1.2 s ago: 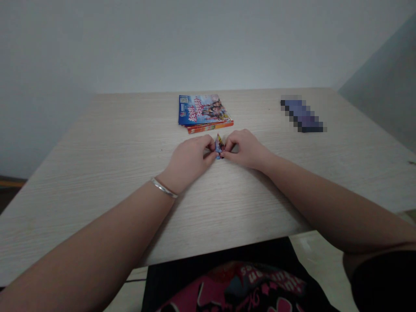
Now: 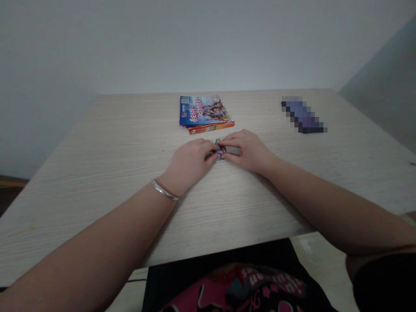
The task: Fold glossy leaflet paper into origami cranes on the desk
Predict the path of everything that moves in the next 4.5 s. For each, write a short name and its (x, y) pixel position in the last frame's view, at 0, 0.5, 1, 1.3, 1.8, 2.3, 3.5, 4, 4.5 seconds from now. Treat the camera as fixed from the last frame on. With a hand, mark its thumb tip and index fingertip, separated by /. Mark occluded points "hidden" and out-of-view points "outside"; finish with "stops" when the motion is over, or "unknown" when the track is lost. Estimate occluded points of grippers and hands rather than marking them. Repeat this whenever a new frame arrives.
folded glossy paper crane: (220, 150) (220, 150) (220, 151) (219, 152) (219, 152) (219, 151) (216, 143) stops
right hand: (221, 155)/(215, 147) (221, 154)/(217, 147) (221, 154)/(215, 146) (219, 159)/(215, 146) (220, 157)/(214, 146) (222, 157)/(218, 147) (221, 152)/(222, 151) (221, 152)/(218, 151) (224, 154)/(224, 153)

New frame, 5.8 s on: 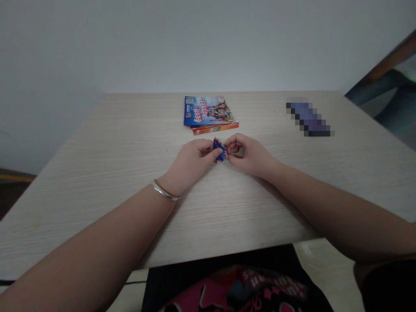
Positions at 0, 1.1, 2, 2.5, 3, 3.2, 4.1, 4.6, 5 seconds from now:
folded glossy paper crane: (220, 151) (219, 163) (224, 150) (224, 150) (227, 153) (229, 153) (225, 159) (225, 163) (224, 166)
left hand: (221, 150)/(218, 159) (222, 145)/(216, 160) (225, 156)/(219, 166) (223, 149)/(218, 165) (227, 153)/(228, 152) (227, 154)/(224, 152) (230, 158)/(225, 155) (228, 157)/(224, 160) (230, 159)/(224, 161)
right hand: (227, 158)/(225, 151) (221, 163)/(227, 167) (224, 161)/(231, 160) (224, 160)/(230, 161) (224, 154)/(228, 162) (224, 151)/(227, 156) (226, 154)/(230, 144) (225, 159)/(228, 148) (230, 157)/(231, 154)

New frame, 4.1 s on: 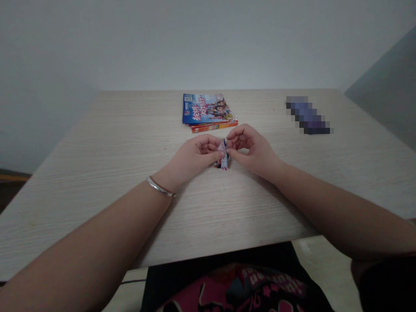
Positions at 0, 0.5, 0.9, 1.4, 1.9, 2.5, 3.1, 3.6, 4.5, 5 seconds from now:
folded glossy paper crane: (224, 156) (224, 161) (223, 164) (223, 167) (220, 164) (221, 168) (223, 169) (221, 167) (220, 169) (222, 160)
left hand: (228, 156)/(224, 152) (227, 154)/(223, 158) (229, 156)/(223, 158) (230, 162)/(227, 160) (226, 159)/(223, 161) (227, 162)/(223, 165) (229, 163)/(225, 166) (227, 161)/(225, 165) (225, 161)/(221, 165) (224, 152)/(221, 156)
right hand: (225, 152)/(229, 141) (224, 157)/(227, 146) (229, 155)/(230, 151) (230, 155)/(230, 156) (230, 154)/(229, 157) (228, 156)/(225, 155) (230, 156)/(229, 160) (227, 157)/(230, 161) (226, 159)/(230, 161) (223, 154)/(228, 155)

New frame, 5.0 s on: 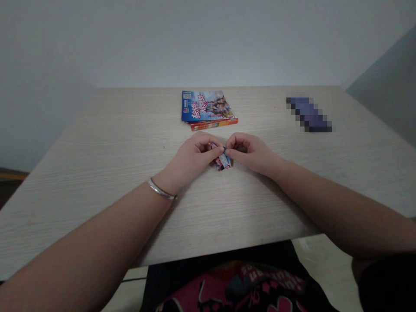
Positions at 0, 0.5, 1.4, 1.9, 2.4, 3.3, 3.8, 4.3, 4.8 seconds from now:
folded glossy paper crane: (224, 159) (221, 157) (222, 147) (224, 140) (224, 140) (224, 145) (222, 144) stops
right hand: (224, 152)/(229, 154) (220, 156)/(227, 154) (220, 160)/(228, 155) (223, 152)/(227, 151) (223, 151)/(231, 145) (227, 147)/(229, 147) (227, 149)/(228, 151) (224, 144)/(231, 142) (222, 140)/(233, 143)

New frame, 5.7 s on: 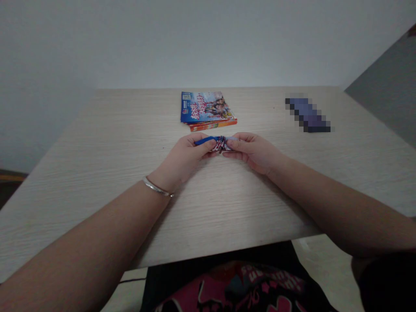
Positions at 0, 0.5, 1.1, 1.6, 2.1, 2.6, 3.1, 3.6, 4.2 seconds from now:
folded glossy paper crane: (220, 144) (223, 141) (225, 140) (226, 139) (226, 139) (226, 138) (225, 137) (230, 136) (234, 139)
left hand: (221, 142)/(217, 145) (222, 139)/(216, 145) (220, 139)/(219, 141) (222, 137)/(221, 140) (221, 135)/(223, 137) (218, 133)/(223, 137) (219, 134)/(222, 137) (221, 138)/(223, 138) (227, 147)/(230, 144)
right hand: (224, 142)/(225, 144) (227, 136)/(226, 138) (230, 135)/(233, 137) (229, 136)/(233, 137) (231, 134)/(232, 134) (233, 134)/(229, 133) (234, 130)/(230, 131) (241, 127)/(235, 128) (237, 126)/(237, 129)

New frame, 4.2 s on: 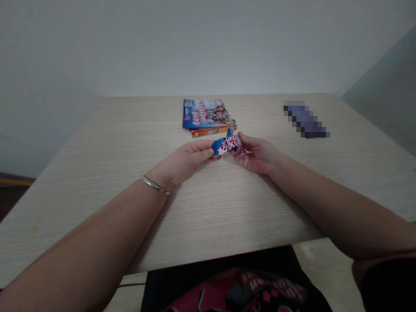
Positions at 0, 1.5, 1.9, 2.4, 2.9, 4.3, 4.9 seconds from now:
folded glossy paper crane: (228, 145) (231, 136) (258, 115) (255, 113) (259, 111) stops
blue glossy leaflet with orange back: (205, 114) (205, 114) (205, 114) (205, 114) (205, 110) (226, 149) (228, 138)
left hand: (221, 152)/(224, 150) (219, 149)/(217, 148) (214, 145)/(216, 146) (214, 145)/(216, 146) (212, 143)/(215, 146) (219, 167)/(216, 172) (207, 142)/(211, 143)
right hand: (232, 132)/(231, 135) (241, 131)/(244, 132) (264, 115)/(265, 116) (263, 112)/(262, 108) (223, 124)/(219, 119) (245, 177)/(231, 151) (242, 153)/(239, 146)

